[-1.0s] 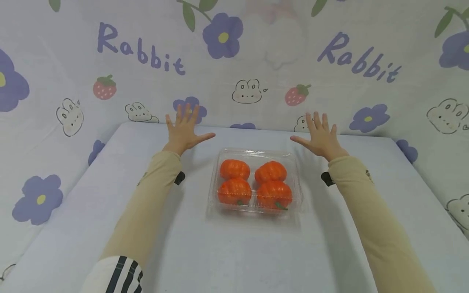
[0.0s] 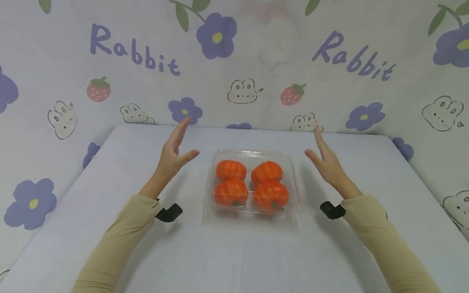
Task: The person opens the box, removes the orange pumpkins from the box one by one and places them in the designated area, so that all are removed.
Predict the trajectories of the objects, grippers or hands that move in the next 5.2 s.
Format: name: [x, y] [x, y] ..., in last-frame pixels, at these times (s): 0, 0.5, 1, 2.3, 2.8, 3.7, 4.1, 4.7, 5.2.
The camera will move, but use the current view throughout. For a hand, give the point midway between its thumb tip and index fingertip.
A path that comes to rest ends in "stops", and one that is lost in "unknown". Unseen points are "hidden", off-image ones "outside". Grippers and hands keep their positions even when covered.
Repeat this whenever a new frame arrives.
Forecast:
clear plastic clamshell box: [251, 184] [251, 184] [251, 184] [250, 184] [250, 184] [250, 184] [250, 183] [252, 179] [251, 170]
left hand: [202, 136] [204, 162] [210, 177] [219, 190] [217, 189] [215, 187] [214, 187] [218, 190] [218, 189]
right hand: [308, 141] [301, 167] [292, 187] [289, 193] [289, 194] [289, 194] [289, 191] [297, 177] [297, 150]

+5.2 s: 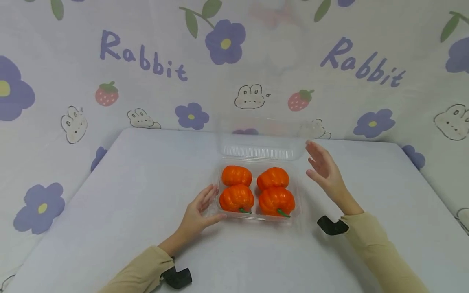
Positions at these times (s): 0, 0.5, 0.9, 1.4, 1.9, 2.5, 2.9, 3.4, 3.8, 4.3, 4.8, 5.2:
right hand: [305, 156] [298, 145] [295, 143] [295, 147] [292, 154] [294, 151] [299, 142] [297, 156] [294, 171] [287, 186] [284, 197] [281, 197]

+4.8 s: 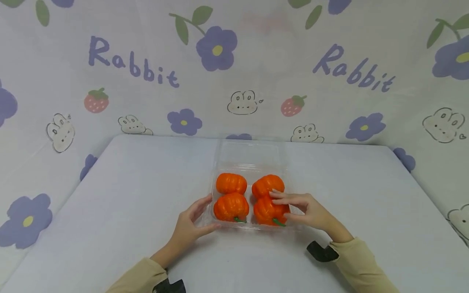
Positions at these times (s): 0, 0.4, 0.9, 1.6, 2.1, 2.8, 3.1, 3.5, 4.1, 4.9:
small orange pumpkin: [272, 211] [271, 210] [271, 210] [271, 210] [274, 207] [277, 205] [275, 205] [276, 205] [284, 201] [296, 191]
right hand: [278, 204] [275, 204] [276, 204] [278, 205] [280, 204] [283, 198] [281, 193] [283, 195] [289, 190] [301, 184]

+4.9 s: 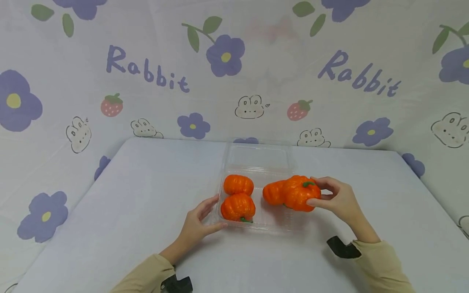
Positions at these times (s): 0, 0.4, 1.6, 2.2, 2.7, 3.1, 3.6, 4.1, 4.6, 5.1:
small orange pumpkin: [301, 194] [305, 192] [323, 183] [324, 188] stops
right hand: [306, 187] [309, 186] [328, 180] [327, 184] [326, 184] [326, 185] [326, 185] [328, 184] [332, 179] [341, 170]

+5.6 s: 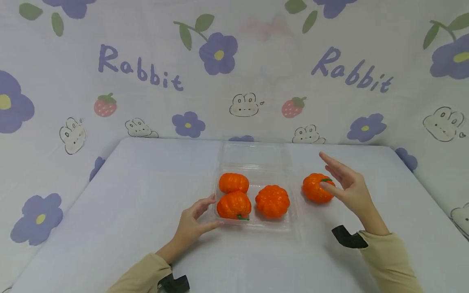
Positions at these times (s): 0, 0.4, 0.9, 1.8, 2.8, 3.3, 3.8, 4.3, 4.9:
small orange pumpkin: [273, 202] [273, 202] [273, 202] [271, 200] [271, 193] [270, 193] [268, 197] [270, 194] [272, 192]
right hand: [317, 168] [295, 182] [284, 191] [276, 202] [269, 188] [270, 192] [271, 191] [272, 191] [277, 188]

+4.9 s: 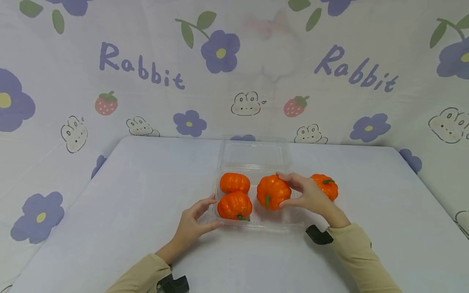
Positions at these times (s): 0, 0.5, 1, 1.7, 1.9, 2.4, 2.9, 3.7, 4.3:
small orange pumpkin: [273, 192] [279, 186] [290, 180] [322, 180] [332, 178] [345, 177] [359, 180] [363, 188] [358, 193]
right hand: [279, 189] [287, 178] [297, 175] [328, 179] [337, 178] [351, 175] [363, 178] [366, 186] [363, 192]

